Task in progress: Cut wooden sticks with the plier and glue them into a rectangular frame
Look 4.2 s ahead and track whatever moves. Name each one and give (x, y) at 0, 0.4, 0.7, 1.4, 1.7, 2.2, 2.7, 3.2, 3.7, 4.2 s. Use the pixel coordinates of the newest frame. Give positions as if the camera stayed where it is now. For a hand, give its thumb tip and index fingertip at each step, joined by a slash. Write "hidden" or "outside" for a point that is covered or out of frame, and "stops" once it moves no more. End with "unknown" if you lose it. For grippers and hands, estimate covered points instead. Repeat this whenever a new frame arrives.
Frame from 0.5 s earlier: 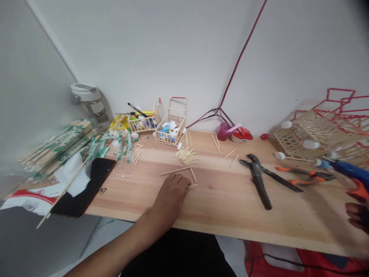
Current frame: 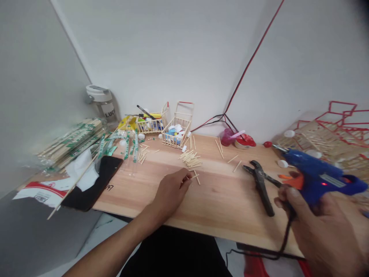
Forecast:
blue hot glue gun: (314, 174) (240, 166) (225, 164) (226, 164) (222, 165) (223, 165) (224, 165) (227, 163) (225, 164) (219, 167)
long wooden stick: (188, 180) (180, 172) (180, 169) (186, 163) (185, 163) (185, 163) (179, 157) (184, 161) (185, 167) (182, 176)
left hand: (190, 181)/(192, 182) (186, 173)/(188, 173) (190, 167)/(188, 167) (188, 165)/(192, 165) (188, 164)/(191, 165) (191, 163)/(191, 166) (179, 151)/(178, 153) (182, 158)/(184, 157) (186, 161)/(188, 162) (193, 165)/(194, 171)
right hand: (284, 187)/(288, 191) (244, 172)/(238, 173) (225, 174)/(220, 174) (223, 176)/(219, 180) (218, 179)/(218, 182) (218, 179)/(219, 182) (219, 178)/(222, 185) (221, 174)/(225, 184) (219, 174)/(225, 188) (215, 180)/(218, 187)

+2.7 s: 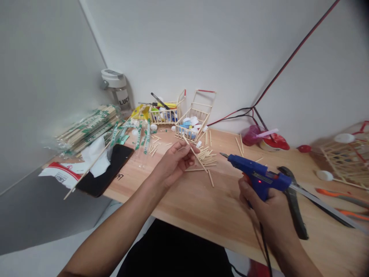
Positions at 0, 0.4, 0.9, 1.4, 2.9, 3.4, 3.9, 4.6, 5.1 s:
blue hot glue gun: (258, 175) (262, 172) (260, 174) (253, 178) stops
long wooden stick: (195, 155) (201, 160) (201, 168) (195, 177) (193, 178) stops
left hand: (194, 147)/(193, 149) (197, 155)/(200, 155) (203, 159)/(204, 161) (209, 165)/(209, 171) stops

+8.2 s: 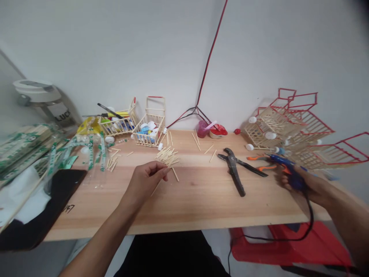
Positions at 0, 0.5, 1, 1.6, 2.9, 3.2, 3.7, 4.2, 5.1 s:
blue hot glue gun: (288, 168) (283, 166) (276, 164) stops
long wooden stick: (160, 181) (159, 184) (166, 184) (180, 182) (192, 180) (189, 180) (186, 174) stops
L-shaped glued wooden stick piece: (172, 168) (172, 168) (172, 168) (172, 168) (156, 186) (169, 188) (166, 182) (167, 183) (164, 180)
left hand: (169, 169)/(168, 175) (169, 170)/(167, 177) (178, 170)/(175, 177) (171, 168)/(174, 166) (172, 170)/(173, 173) (171, 168)/(176, 166) (167, 163)/(170, 159) stops

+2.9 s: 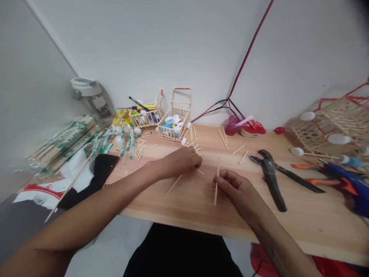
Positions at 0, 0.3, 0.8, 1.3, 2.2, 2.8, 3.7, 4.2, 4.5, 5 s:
long wooden stick: (217, 181) (213, 180) (211, 173) (209, 174) stops
L-shaped glued wooden stick piece: (178, 180) (192, 185) (190, 178) (190, 179) (187, 176) stops
left hand: (195, 166)/(195, 170) (194, 164)/(200, 163) (191, 159)/(194, 154) stops
right hand: (215, 177)/(216, 185) (210, 176)/(213, 182) (208, 170)/(211, 178) (206, 171)/(210, 178) stops

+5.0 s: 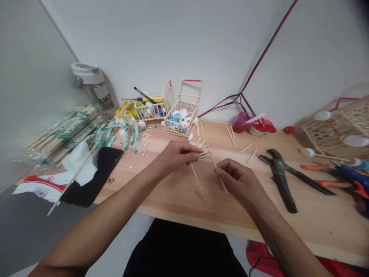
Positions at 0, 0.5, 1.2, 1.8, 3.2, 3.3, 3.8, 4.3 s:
long wooden stick: (218, 172) (218, 170) (223, 143) (224, 141) (218, 144) stops
L-shaped glued wooden stick piece: (194, 172) (194, 171) (195, 148) (199, 144) (200, 155) stops
left hand: (202, 157)/(204, 153) (202, 156)/(204, 152) (204, 129)/(207, 125) (206, 126)/(208, 123) (203, 130)/(205, 127) stops
right hand: (215, 169)/(218, 175) (215, 167)/(218, 173) (219, 141)/(222, 148) (221, 138)/(223, 145) (215, 142)/(220, 149) stops

